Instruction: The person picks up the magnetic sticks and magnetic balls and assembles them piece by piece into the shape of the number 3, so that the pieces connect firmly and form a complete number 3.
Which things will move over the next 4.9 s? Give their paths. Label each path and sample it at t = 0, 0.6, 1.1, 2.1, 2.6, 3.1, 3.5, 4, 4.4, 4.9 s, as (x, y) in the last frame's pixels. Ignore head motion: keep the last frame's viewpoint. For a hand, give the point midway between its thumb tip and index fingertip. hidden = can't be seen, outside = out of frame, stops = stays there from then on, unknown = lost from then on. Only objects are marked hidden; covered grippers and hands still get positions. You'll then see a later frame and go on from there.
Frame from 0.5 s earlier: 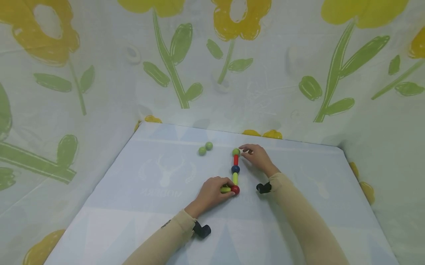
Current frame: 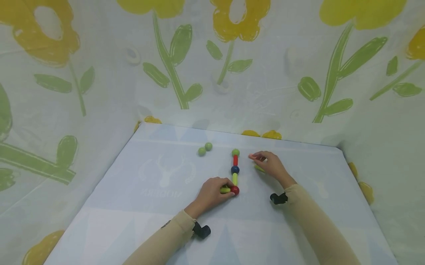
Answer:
yellow-green magnetic stick: (259, 168) (260, 168) (251, 165) (248, 160) (240, 153) (230, 149) (227, 150) stops
right hand: (252, 160) (259, 169) (252, 167) (249, 161) (238, 153) (230, 150) (227, 152) (227, 153) (227, 153) (235, 151)

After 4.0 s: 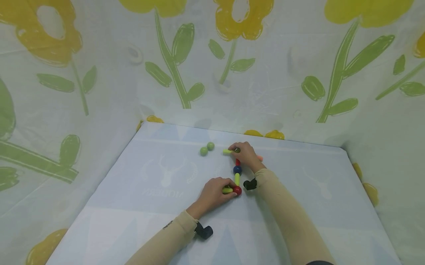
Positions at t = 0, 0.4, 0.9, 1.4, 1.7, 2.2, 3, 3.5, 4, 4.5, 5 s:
green magnetic ball: (204, 151) (204, 151) (204, 151) (204, 151) (204, 151) (204, 151) (203, 150) (206, 152) (213, 153) (217, 151) (219, 149)
left hand: (235, 192) (235, 192) (235, 192) (236, 192) (236, 192) (217, 170) (202, 151) (206, 154) (212, 154) (216, 152) (218, 150)
right hand: (229, 153) (230, 153) (237, 151) stops

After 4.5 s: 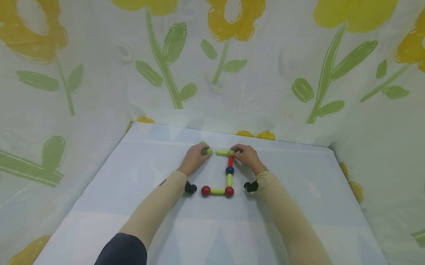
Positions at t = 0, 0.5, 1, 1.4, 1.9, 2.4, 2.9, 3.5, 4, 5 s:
salmon-pink magnetic stick: hidden hidden hidden hidden hidden hidden (248, 157) (248, 167) (247, 174) (233, 165)
right hand: (230, 153) (230, 153) (230, 153) (229, 153) (230, 153) (235, 152) (247, 157) (248, 169) (247, 176) (233, 167)

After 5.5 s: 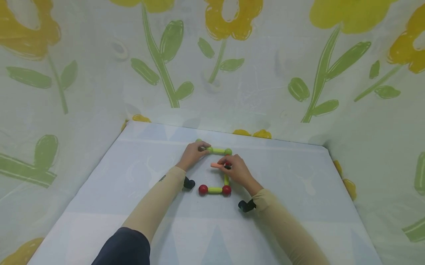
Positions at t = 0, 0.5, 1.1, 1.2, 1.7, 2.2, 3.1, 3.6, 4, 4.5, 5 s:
green magnetic ball: (199, 141) (199, 141) (199, 141) (199, 141) (199, 141) (199, 141) (198, 142) (198, 144) (197, 150) (201, 159) (205, 166)
left hand: (209, 150) (209, 149) (209, 150) (209, 150) (209, 150) (209, 150) (198, 141) (197, 145) (197, 151) (201, 160) (204, 167)
right hand: (217, 167) (216, 170) (216, 170) (216, 170) (221, 168) (226, 170) stops

